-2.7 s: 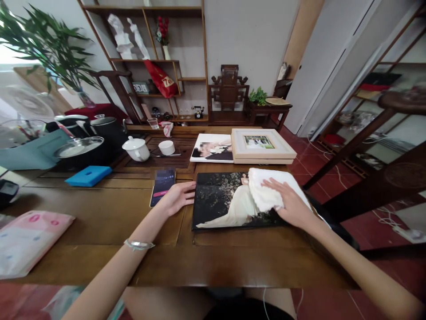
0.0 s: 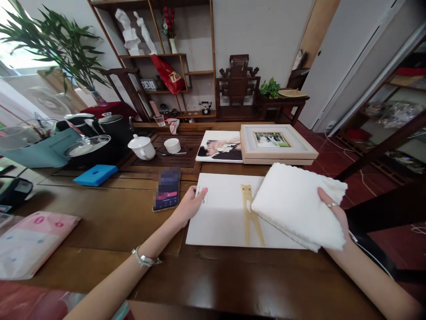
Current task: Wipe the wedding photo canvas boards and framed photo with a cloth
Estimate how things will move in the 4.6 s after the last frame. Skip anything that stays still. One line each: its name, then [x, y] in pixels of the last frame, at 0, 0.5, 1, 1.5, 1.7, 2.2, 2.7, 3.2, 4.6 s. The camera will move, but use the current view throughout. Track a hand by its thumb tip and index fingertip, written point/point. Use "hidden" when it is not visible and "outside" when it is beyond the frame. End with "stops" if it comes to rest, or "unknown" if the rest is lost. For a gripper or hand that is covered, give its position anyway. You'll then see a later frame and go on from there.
white cloth: [299, 205] [302, 207] [297, 207] [290, 207] [302, 238] [283, 193] [276, 193] [275, 233] [238, 228]
left hand: [212, 190]/[206, 191] [217, 199]/[207, 197] [214, 197]/[217, 185] [213, 198]/[217, 186] [214, 198]/[218, 185] [214, 198]/[218, 185] [214, 198]/[218, 186] [213, 198]/[219, 185] [210, 199]/[218, 186]
right hand: [317, 187]/[295, 184] [318, 194]/[306, 185] unknown

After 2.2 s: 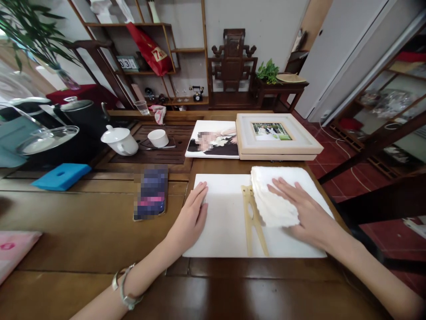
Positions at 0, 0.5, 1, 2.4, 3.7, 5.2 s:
white cloth: [286, 196] [279, 196] [278, 247] [236, 240] [246, 186] hidden
right hand: [291, 220]/[268, 188] [281, 216]/[260, 187] [299, 283]/[254, 232] [213, 276]/[212, 228] [234, 180]/[246, 187] unknown

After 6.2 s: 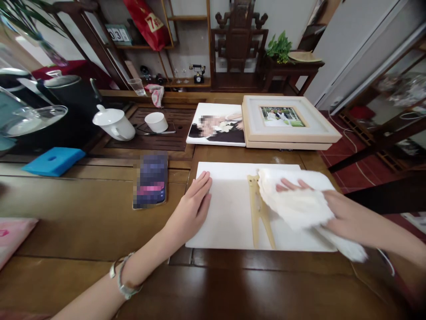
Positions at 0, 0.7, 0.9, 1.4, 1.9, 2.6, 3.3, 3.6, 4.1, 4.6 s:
white cloth: [303, 200] [280, 192] [275, 182] [279, 207] [281, 258] [242, 255] [228, 247] [240, 183] [228, 174] [241, 226]
left hand: [210, 194]/[216, 179] [210, 195]/[216, 179] [210, 195]/[216, 179] [210, 195]/[216, 180] [210, 195]/[216, 179] [208, 194]/[218, 181] [205, 194]/[217, 180] [205, 196]/[219, 187] [207, 195]/[217, 186] [203, 194]/[214, 179]
right hand: [315, 220]/[283, 198] [289, 212]/[266, 181] [278, 199]/[257, 172] [282, 227]/[258, 189] [288, 301]/[238, 246] [220, 286]/[209, 236] [193, 288]/[200, 237] [235, 202]/[228, 183] [216, 171]/[228, 176] [255, 251]/[220, 224]

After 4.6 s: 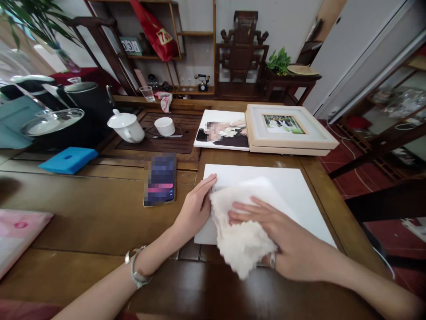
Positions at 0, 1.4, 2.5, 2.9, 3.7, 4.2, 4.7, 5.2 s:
white cloth: [248, 222] [250, 244] [266, 176] [252, 238] [305, 243] [307, 202] [294, 184] [313, 235]
right hand: [261, 246]/[228, 220] [241, 277]/[225, 236] [264, 196]/[250, 171] [242, 273]/[223, 230] [319, 281]/[273, 230] [307, 227]/[284, 194] [292, 195]/[273, 178] [328, 259]/[288, 224]

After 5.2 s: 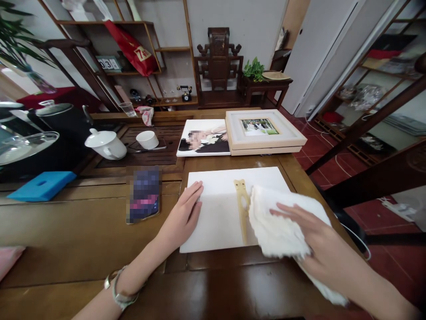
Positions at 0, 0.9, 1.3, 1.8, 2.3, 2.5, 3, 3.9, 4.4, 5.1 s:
white cloth: [290, 227] [251, 185] [283, 229] [253, 180] [237, 196] [237, 192] [233, 188] [226, 259] [218, 178] [228, 180]
right hand: [304, 248]/[268, 220] [259, 202]/[236, 183] [301, 255]/[260, 225] [250, 196]/[238, 179] [242, 219]/[220, 194] [240, 215]/[222, 189] [236, 209]/[218, 185] [202, 283]/[194, 253] [209, 173]/[216, 179] [234, 198]/[217, 186]

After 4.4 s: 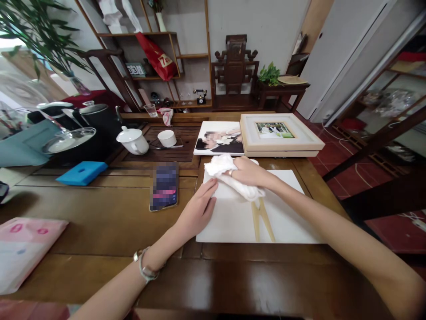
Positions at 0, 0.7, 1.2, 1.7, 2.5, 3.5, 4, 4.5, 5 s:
white cloth: [233, 176] [243, 178] [287, 177] [290, 190] [294, 218] [274, 183] [274, 235] [255, 237] [249, 207]
right hand: [225, 170]/[231, 177] [247, 196]/[232, 183] [292, 185]/[289, 187] unknown

